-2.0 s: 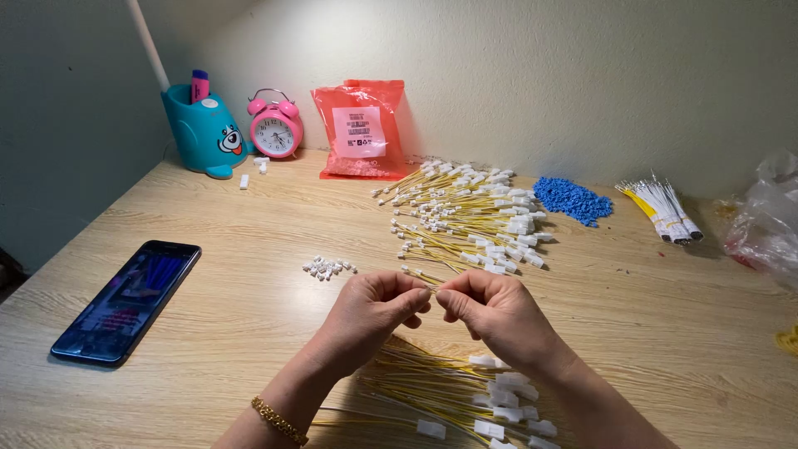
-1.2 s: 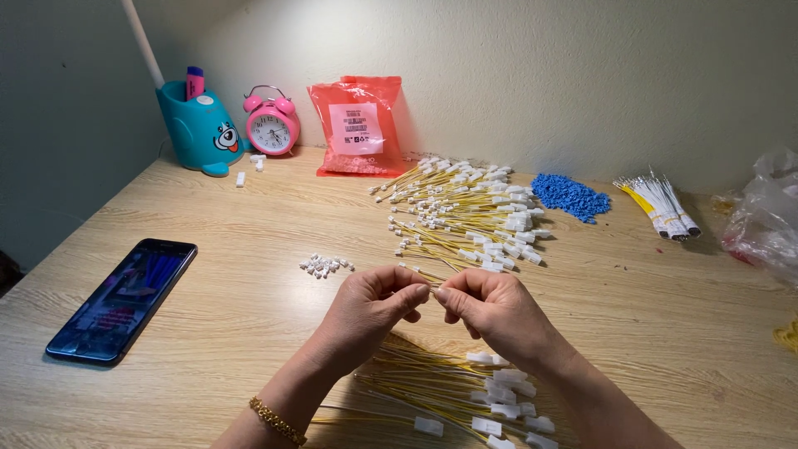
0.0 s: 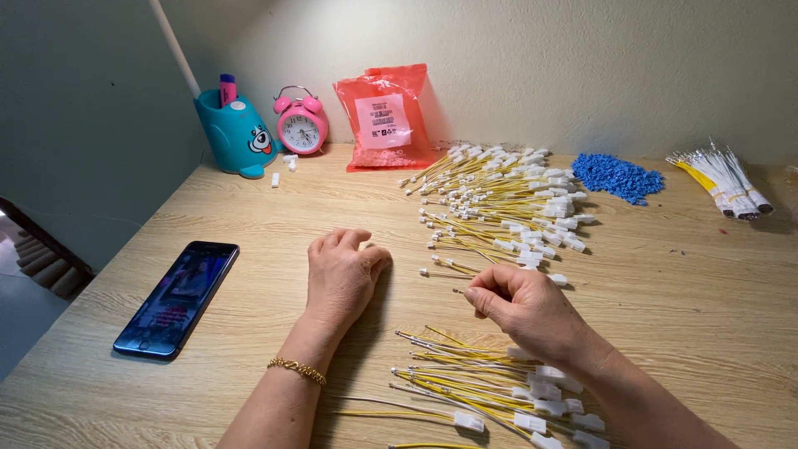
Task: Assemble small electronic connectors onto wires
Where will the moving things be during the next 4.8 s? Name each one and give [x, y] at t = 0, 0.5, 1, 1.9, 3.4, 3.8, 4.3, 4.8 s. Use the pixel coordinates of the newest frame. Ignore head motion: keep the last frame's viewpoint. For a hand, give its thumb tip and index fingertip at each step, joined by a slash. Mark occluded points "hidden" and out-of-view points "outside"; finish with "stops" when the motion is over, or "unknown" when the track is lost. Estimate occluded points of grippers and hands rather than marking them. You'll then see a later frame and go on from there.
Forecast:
yellow and white wire pair with white plug: hidden hidden hidden hidden [491, 301] [486, 302] [482, 288] [465, 296]
left hand: [385, 262]/[384, 260] [446, 274]/[445, 264] [452, 277]/[461, 283] [457, 281]/[460, 293] [479, 293]/[478, 309] [472, 303]/[472, 318] [437, 292]/[438, 282] [448, 270]/[460, 275]
right hand: [473, 293]/[468, 297] [477, 291]/[475, 294] [478, 289]/[481, 300] [480, 291]/[484, 306] [497, 309]/[486, 274] [495, 307]/[486, 275] [501, 317]/[501, 283] [477, 297]/[484, 315]

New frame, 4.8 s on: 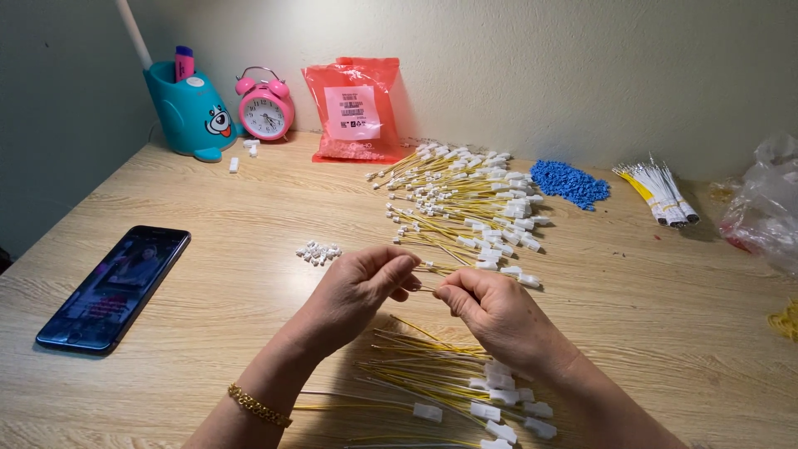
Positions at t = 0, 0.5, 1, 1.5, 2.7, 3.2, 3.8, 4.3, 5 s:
yellow and white wire pair with white plug: [426, 289] [432, 291] [430, 291] [434, 285] [438, 287] [433, 291] [425, 273] [425, 279] [427, 285]
left hand: [412, 263]/[422, 269] [424, 290]/[422, 296] [424, 289]/[424, 298] [429, 282]/[433, 281] [398, 261]/[396, 253] [332, 259]/[334, 262] [369, 279]/[368, 280] [403, 266]/[412, 268] [411, 276]/[421, 277]
right hand: [439, 291]/[444, 308] [442, 291]/[448, 310] [433, 295]/[430, 299] [438, 287]/[438, 288] [444, 291]/[444, 302] [440, 296]/[439, 303] [430, 279]/[428, 287] [431, 282]/[432, 290] [431, 286]/[433, 296]

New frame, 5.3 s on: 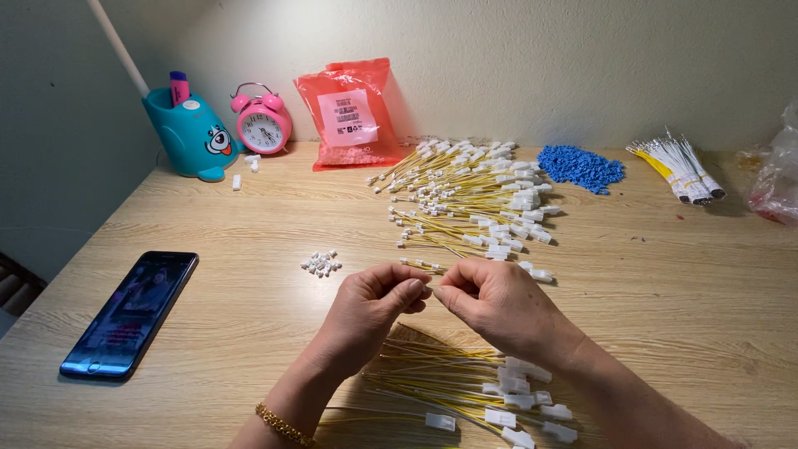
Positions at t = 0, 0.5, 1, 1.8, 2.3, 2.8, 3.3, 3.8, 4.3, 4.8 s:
yellow and white wire pair with white plug: [431, 287] [433, 288] [434, 289] [436, 286] [435, 286] [444, 221] hidden hidden hidden hidden
yellow and white wire pair with white plug: hidden hidden hidden hidden hidden hidden [463, 347] [456, 292] [449, 287] [432, 290]
left hand: [422, 285]/[430, 281] [422, 285]/[432, 279] [427, 288]/[436, 284] [426, 281]/[430, 278] [429, 282]/[433, 284] [410, 270]/[407, 251] [431, 305]/[440, 290] [451, 297]/[439, 271] [426, 292]/[425, 306] [411, 289]/[408, 308]
right hand: [438, 293]/[445, 304] [439, 294]/[444, 305] [441, 294]/[448, 306] [444, 287]/[442, 295] [440, 286]/[439, 296] [448, 229]/[438, 217] [504, 348]/[507, 345] [491, 306]/[496, 302] [482, 291]/[489, 289] [449, 302]/[447, 290]

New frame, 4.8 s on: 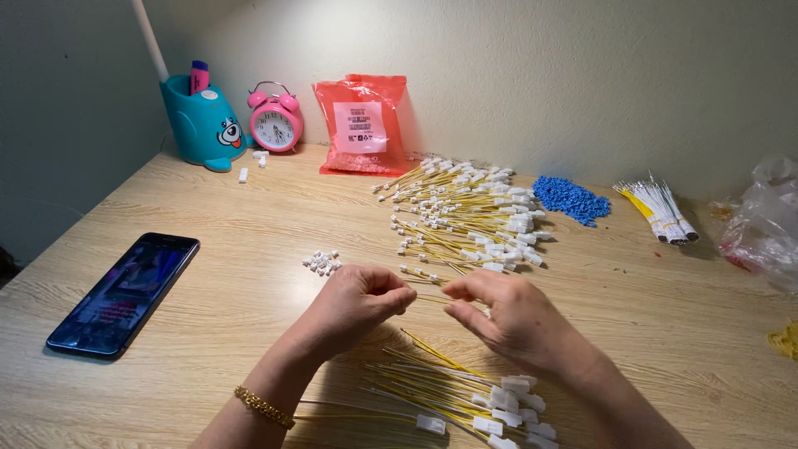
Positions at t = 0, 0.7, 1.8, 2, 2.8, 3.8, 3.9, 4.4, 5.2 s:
left hand: [411, 295]/[406, 313] [408, 290]/[410, 284] [419, 301]/[419, 293] [418, 298]/[418, 290] [422, 289]/[420, 284] [421, 288]/[421, 287] [421, 286]/[420, 287] [426, 332]/[430, 326] [343, 272]/[338, 276]
right hand: [448, 310]/[446, 299] [433, 291]/[427, 298] [439, 286]/[437, 289] [432, 293]/[431, 296] [429, 294]/[428, 296] [437, 292]/[432, 297] [438, 291]/[434, 294] [444, 289]/[441, 291] [440, 293]/[436, 295]

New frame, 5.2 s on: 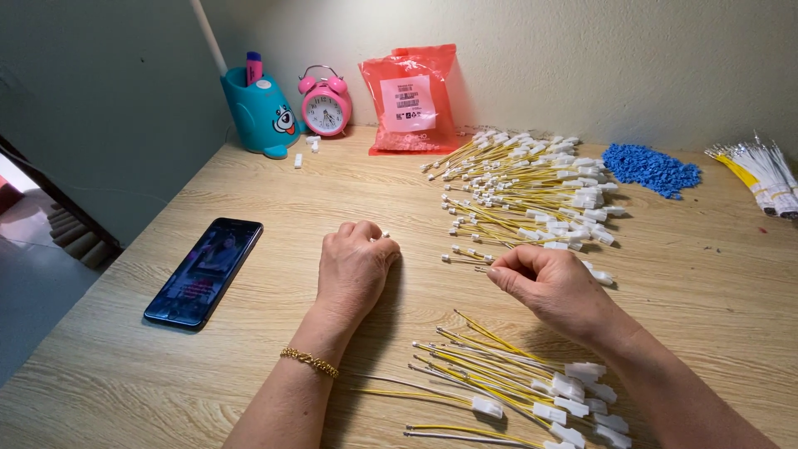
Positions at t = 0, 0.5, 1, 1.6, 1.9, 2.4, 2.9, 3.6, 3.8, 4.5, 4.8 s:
yellow and white wire pair with white plug: [485, 269] [481, 277] [480, 278] [486, 282] [484, 284] [487, 287] [485, 283] [484, 277] [482, 274] hidden hidden
left hand: [395, 254]/[391, 258] [398, 265]/[392, 267] [464, 282]/[466, 268] [473, 286]/[472, 271] [472, 287]/[471, 264] [476, 290]/[472, 265] [476, 282]/[471, 260] [480, 276]/[473, 253] [476, 274]/[469, 252] [480, 276]/[481, 258] [487, 290]/[492, 277]
right hand: [497, 277]/[492, 279] [493, 285]/[490, 288] [492, 285]/[491, 288] [495, 288]/[494, 290] [497, 291]/[497, 296] [498, 291]/[503, 302] [494, 286]/[495, 293] [489, 277]/[487, 281] [489, 279]/[484, 282] [561, 340]/[545, 331] [576, 374]/[571, 368]

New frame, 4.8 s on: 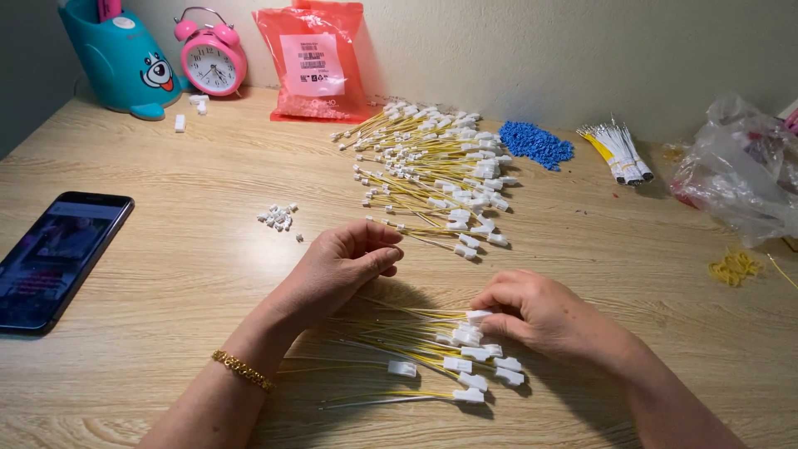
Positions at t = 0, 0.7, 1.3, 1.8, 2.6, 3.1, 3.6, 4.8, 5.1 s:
yellow and white wire pair with white plug: [434, 312] [436, 268] [421, 247] [388, 236] [394, 240] [392, 246] [396, 243] [400, 235] [438, 214]
left hand: [398, 254]/[402, 243] [431, 273]/[423, 277] [378, 249]/[381, 253] [374, 235]/[378, 229] [385, 244]/[387, 239] [385, 242]/[385, 235] [386, 243]/[388, 247] [298, 240]/[300, 239] [287, 238]/[294, 236]
right hand: [478, 325]/[473, 321] [450, 276]/[451, 279] [471, 256]/[462, 253] [401, 241]/[399, 246] [402, 241]/[400, 243] [403, 248]/[399, 250] [404, 249]/[404, 255] [404, 238]/[406, 245] [443, 217]/[439, 226]

